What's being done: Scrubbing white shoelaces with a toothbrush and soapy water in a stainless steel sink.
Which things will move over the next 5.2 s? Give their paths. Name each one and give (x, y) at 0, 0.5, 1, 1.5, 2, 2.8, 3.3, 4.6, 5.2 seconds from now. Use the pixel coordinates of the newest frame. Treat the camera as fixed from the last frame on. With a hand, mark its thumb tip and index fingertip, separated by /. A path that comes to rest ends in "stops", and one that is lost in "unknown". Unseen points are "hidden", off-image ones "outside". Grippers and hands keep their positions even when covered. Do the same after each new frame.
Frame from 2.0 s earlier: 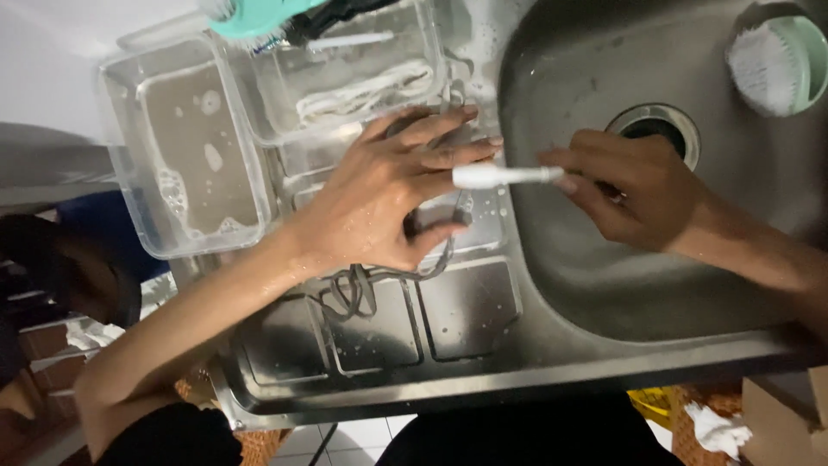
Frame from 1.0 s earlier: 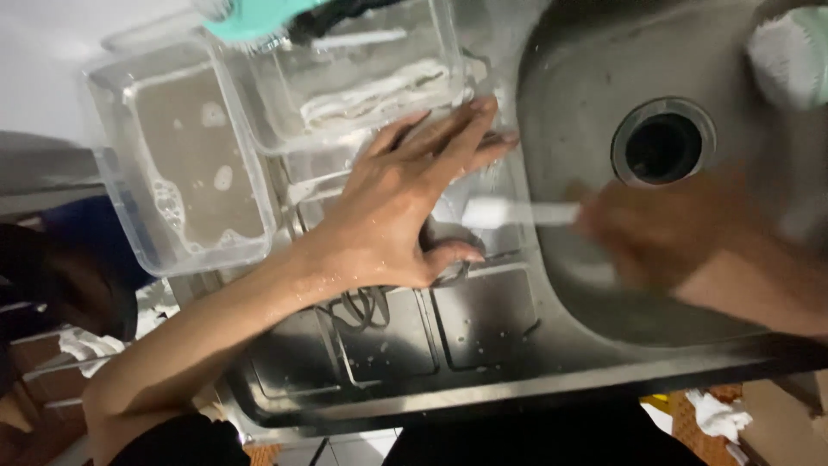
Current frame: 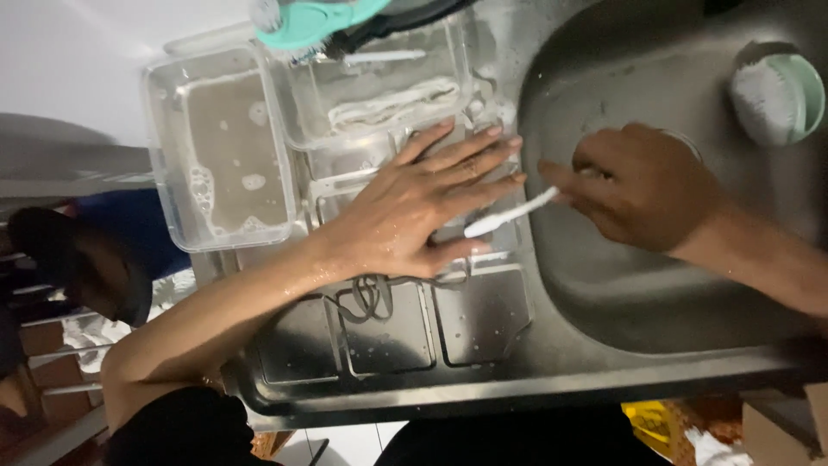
white and green toothbrush: (559, 190) (556, 191) (556, 202) (572, 179) (563, 166) (564, 175) (563, 186) (561, 173) (573, 154)
wet grey shoelace: (466, 268) (465, 265) (465, 263) (461, 266) (466, 236) (458, 258) (459, 261) (458, 269) (461, 252)
left hand: (496, 250)/(527, 182) (493, 253)/(503, 170) (489, 250)/(509, 171) (486, 264)/(507, 174) (481, 260)/(506, 154) (479, 256)/(487, 124) (480, 254)/(494, 133) (474, 271)/(502, 148) (473, 235)/(500, 149)
right hand: (562, 190)/(546, 174) (558, 202)/(549, 176) (564, 210)/(544, 186) (572, 181)/(562, 158) (568, 176)/(555, 152) (570, 183)/(562, 166) (562, 188)/(547, 164) (549, 179)/(545, 161) (555, 166)/(567, 143)

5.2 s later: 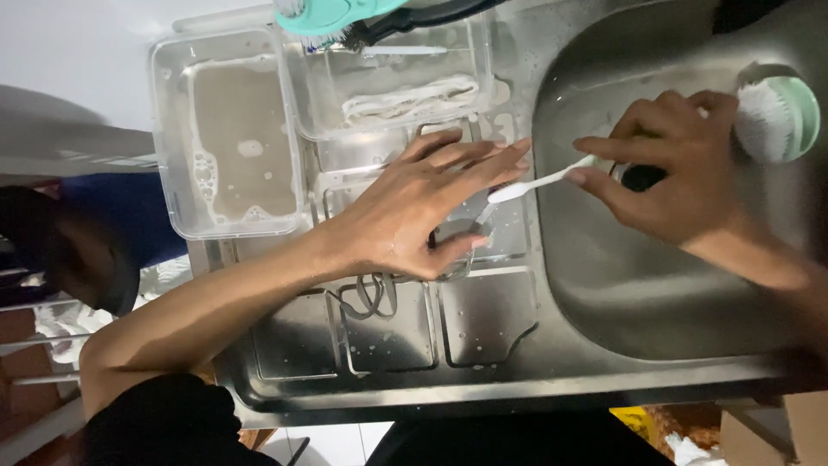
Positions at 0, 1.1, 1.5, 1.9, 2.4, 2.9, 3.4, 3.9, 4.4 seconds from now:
white and green toothbrush: (582, 164) (595, 156) (578, 179) (595, 153) (597, 151) (578, 175) (590, 183) (573, 202) (614, 159)
wet grey shoelace: (471, 256) (470, 268) (470, 269) (471, 272) (470, 256) (473, 254) (480, 255) (484, 261) (491, 244)
left hand: (482, 239)/(518, 156) (488, 265)/(521, 147) (495, 261)/(527, 157) (493, 263)/(526, 159) (499, 237)/(518, 181) (500, 252)/(519, 146) (482, 273)/(524, 155) (496, 255)/(502, 132) (494, 220)/(506, 204)
right hand: (564, 176)/(577, 153) (554, 175)/(606, 151) (549, 198)/(582, 174) (562, 178)/(600, 155) (566, 174)/(603, 141) (565, 177)/(592, 165) (595, 194)/(580, 184) (574, 210)/(561, 193) (614, 160)/(601, 166)

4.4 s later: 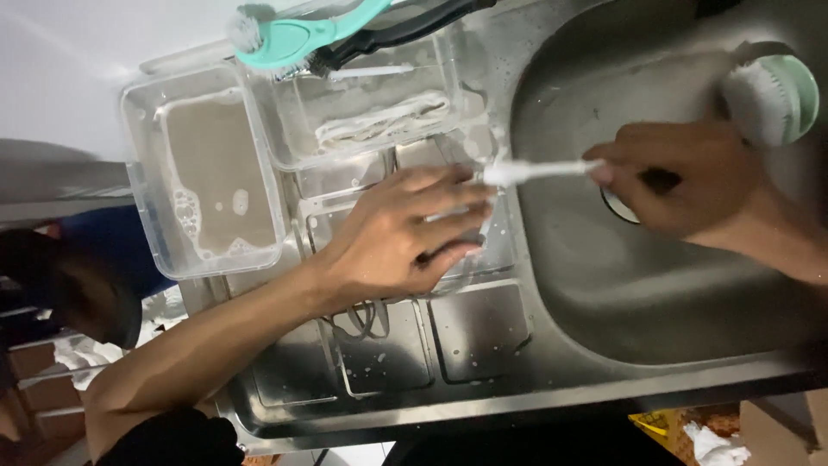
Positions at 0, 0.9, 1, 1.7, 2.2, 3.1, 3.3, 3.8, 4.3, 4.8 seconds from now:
white and green toothbrush: (598, 166) (585, 181) (567, 209) (579, 204) (563, 226) (561, 225) (588, 172) (576, 207) (566, 230) (567, 222)
wet grey shoelace: (476, 263) (467, 274) stops
left hand: (477, 238)/(489, 221) (480, 257)/(475, 148) (480, 258)/(476, 146) (469, 287)/(481, 153) (468, 290)/(482, 153) (482, 285)/(480, 155) (463, 288)/(483, 154) (465, 288)/(481, 156) (479, 282)/(481, 156) (468, 285)/(481, 154)
right hand: (597, 167)/(585, 173) (575, 188)/(576, 166) (563, 217)/(555, 189) (586, 215)/(579, 173) (558, 227)/(596, 271) (566, 226)/(559, 198) (582, 181)/(590, 141) (579, 217)/(569, 179) (573, 239)/(565, 215) (576, 230)/(574, 222)

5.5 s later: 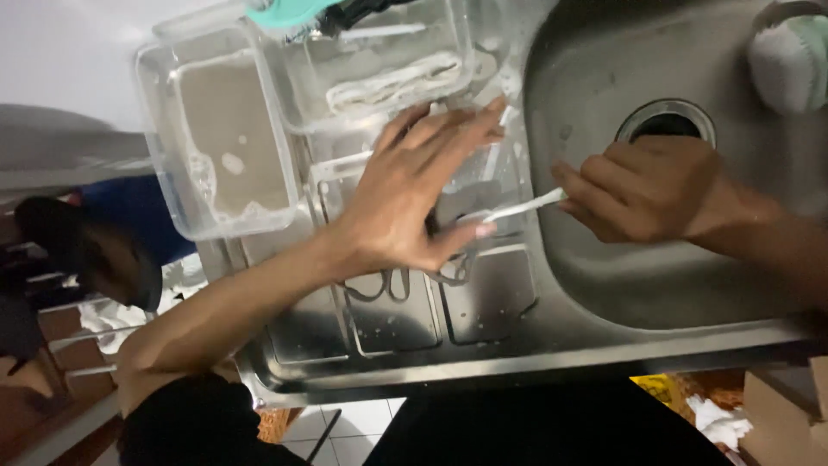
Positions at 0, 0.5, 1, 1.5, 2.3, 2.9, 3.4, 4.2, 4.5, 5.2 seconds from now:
white and green toothbrush: (564, 193) (589, 169) (604, 142) (600, 154) (592, 180) (578, 177) (574, 187) (565, 197) (562, 197) (586, 153)
wet grey shoelace: (466, 252) (476, 233) (475, 231) (474, 232) (477, 231) (468, 232) (469, 237) (466, 240) (467, 245) (487, 228)
left hand: (498, 228)/(495, 110) (496, 254)/(503, 116) (482, 260)/(501, 113) (477, 263)/(500, 113) (481, 258)/(504, 107) (472, 257)/(499, 110) (475, 262)/(499, 116) (473, 269)/(494, 120) (487, 300)/(498, 123) (492, 250)/(503, 130)
right hand: (556, 199)/(558, 171) (623, 175)/(585, 142) (623, 134)/(603, 112) (623, 146)/(596, 113) (594, 166)/(636, 199) (585, 179)/(570, 154) (582, 181)/(564, 157) (576, 202)/(561, 176) (566, 201)/(554, 172) (586, 148)/(580, 131)

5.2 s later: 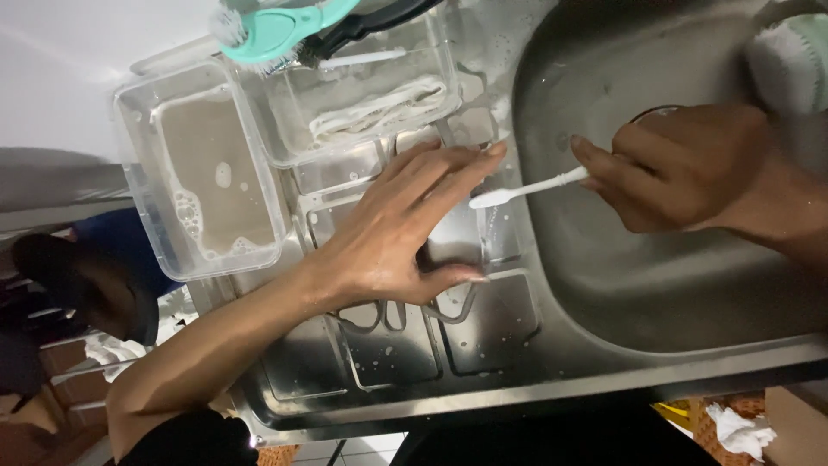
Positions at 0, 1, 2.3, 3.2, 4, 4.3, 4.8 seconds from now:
white and green toothbrush: (583, 172) (575, 195) (555, 217) (562, 165) (578, 161) (606, 136) (597, 144)
wet grey shoelace: (483, 260) (470, 255) (466, 264) (464, 266) (475, 261) (465, 276) (467, 272)
left hand: (490, 281)/(495, 158) (491, 272)/(492, 149) (486, 284)/(496, 156) (477, 280)/(505, 184) (483, 276)/(522, 198) (488, 245)/(502, 259) (491, 264)/(495, 219)
right hand: (584, 167)/(576, 149) (580, 193)/(565, 174) (557, 223)/(543, 199) (519, 210)/(576, 171) (533, 205)/(592, 154) (560, 171)/(611, 130) (556, 180)/(611, 145)

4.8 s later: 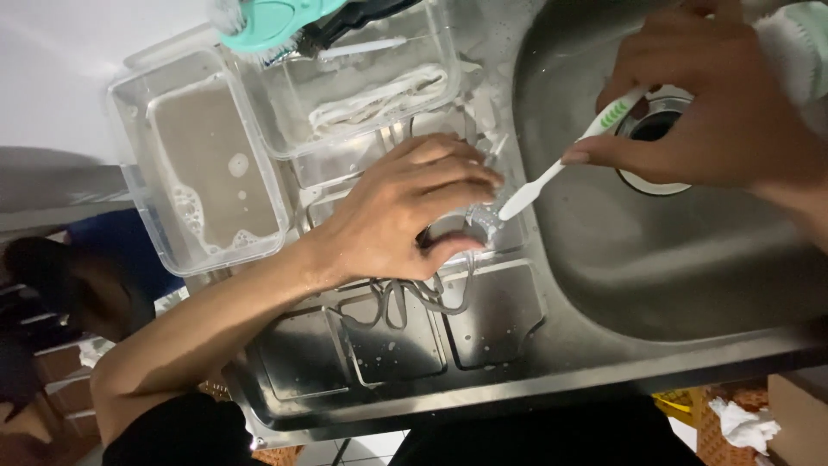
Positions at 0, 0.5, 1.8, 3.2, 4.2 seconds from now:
white and green toothbrush: (599, 126) (585, 139) (557, 142) (570, 126) (574, 129)
wet grey shoelace: (471, 258) (472, 236) (469, 248) (467, 249) (466, 260)
left hand: (495, 249)/(498, 203) (494, 250)/(463, 207) (476, 273)/(453, 217) (473, 274)/(450, 221) (469, 282)/(449, 231)
right hand: (559, 163)/(614, 126) (551, 182)/(594, 142) (529, 186)/(565, 137) (543, 163)/(579, 126) (545, 167)/(576, 122)

